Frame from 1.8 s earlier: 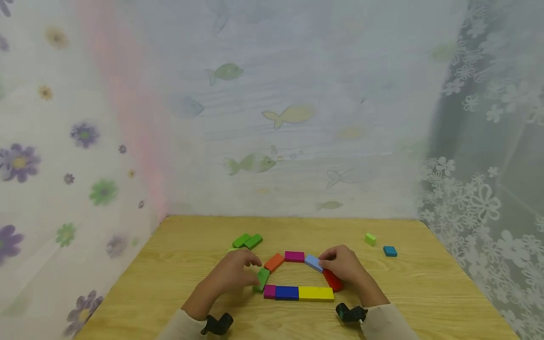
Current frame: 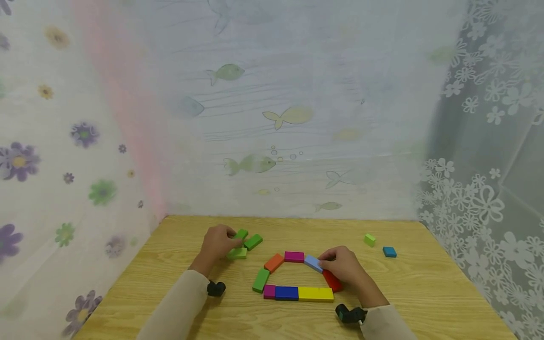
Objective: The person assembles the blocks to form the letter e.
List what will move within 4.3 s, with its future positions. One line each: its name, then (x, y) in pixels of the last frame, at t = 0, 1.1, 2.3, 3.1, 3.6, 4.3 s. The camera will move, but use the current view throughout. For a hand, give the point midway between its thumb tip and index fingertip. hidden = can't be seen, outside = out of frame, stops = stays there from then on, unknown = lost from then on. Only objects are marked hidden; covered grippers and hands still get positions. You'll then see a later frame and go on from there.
green rectangular block: (241, 236) (244, 274) (247, 307) (254, 305) stops
left hand: (236, 237) (240, 279) (242, 302) (247, 299) stops

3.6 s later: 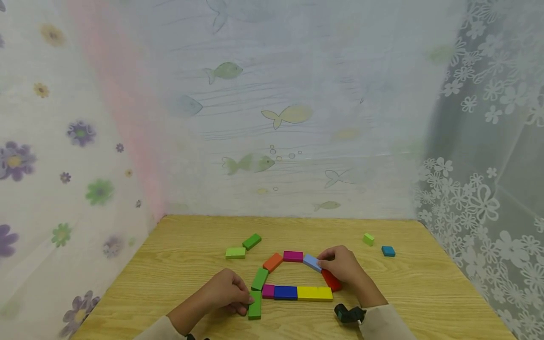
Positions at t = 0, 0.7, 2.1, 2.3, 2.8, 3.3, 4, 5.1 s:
left hand: (247, 299) (248, 299) (247, 292) (247, 283) (249, 256) (246, 241) (249, 243) (253, 244)

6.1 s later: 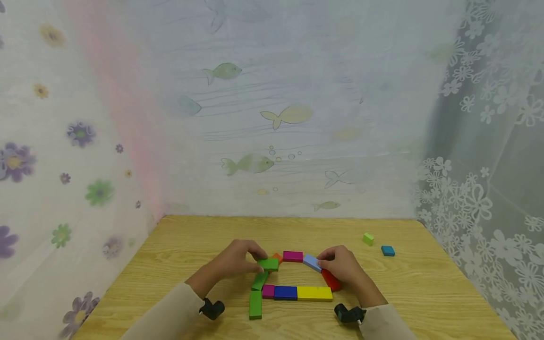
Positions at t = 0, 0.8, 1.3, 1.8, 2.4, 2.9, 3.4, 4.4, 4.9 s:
green rectangular block: (268, 265) (266, 317) (265, 331) stops
left hand: (263, 266) (258, 312) (257, 327) (258, 325) (255, 316) (254, 314) (255, 315) (258, 323) (260, 322)

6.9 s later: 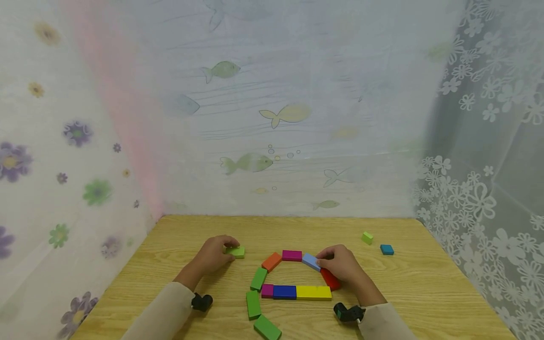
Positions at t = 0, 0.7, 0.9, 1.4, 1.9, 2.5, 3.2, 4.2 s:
long lime-green block: (235, 252) (244, 252) (248, 255) (259, 265) (273, 283) (286, 309) (296, 334) (298, 338)
left hand: (234, 252) (243, 253) (246, 254) (257, 263) (272, 280) (286, 305) (296, 332) (301, 336)

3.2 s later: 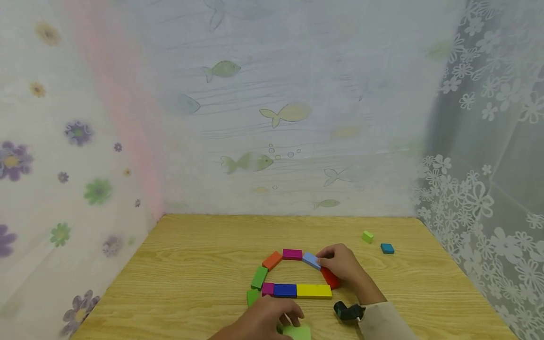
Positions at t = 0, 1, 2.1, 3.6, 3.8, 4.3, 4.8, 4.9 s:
left hand: (297, 330) (301, 334) outside stops
right hand: (314, 260) (314, 260) (315, 260) (314, 260) (314, 258) (333, 243) (360, 231) (363, 232)

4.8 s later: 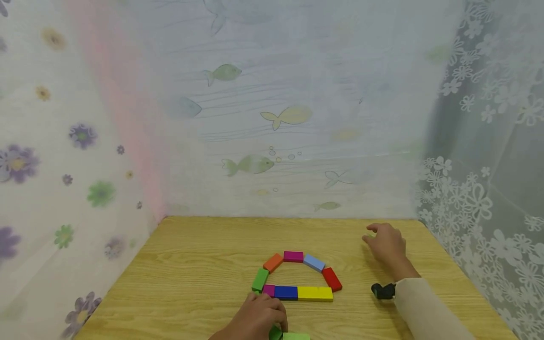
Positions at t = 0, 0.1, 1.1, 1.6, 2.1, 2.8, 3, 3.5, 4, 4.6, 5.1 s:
small lime-green block: hidden hidden (366, 242) (365, 241) (355, 251) (337, 288) (332, 302) (325, 325) (319, 334) stops
left hand: outside outside outside outside outside (292, 336) stops
right hand: (360, 233) (363, 234) (362, 241) (360, 241) (351, 252) (334, 288) (329, 301) (322, 322) (317, 332) stops

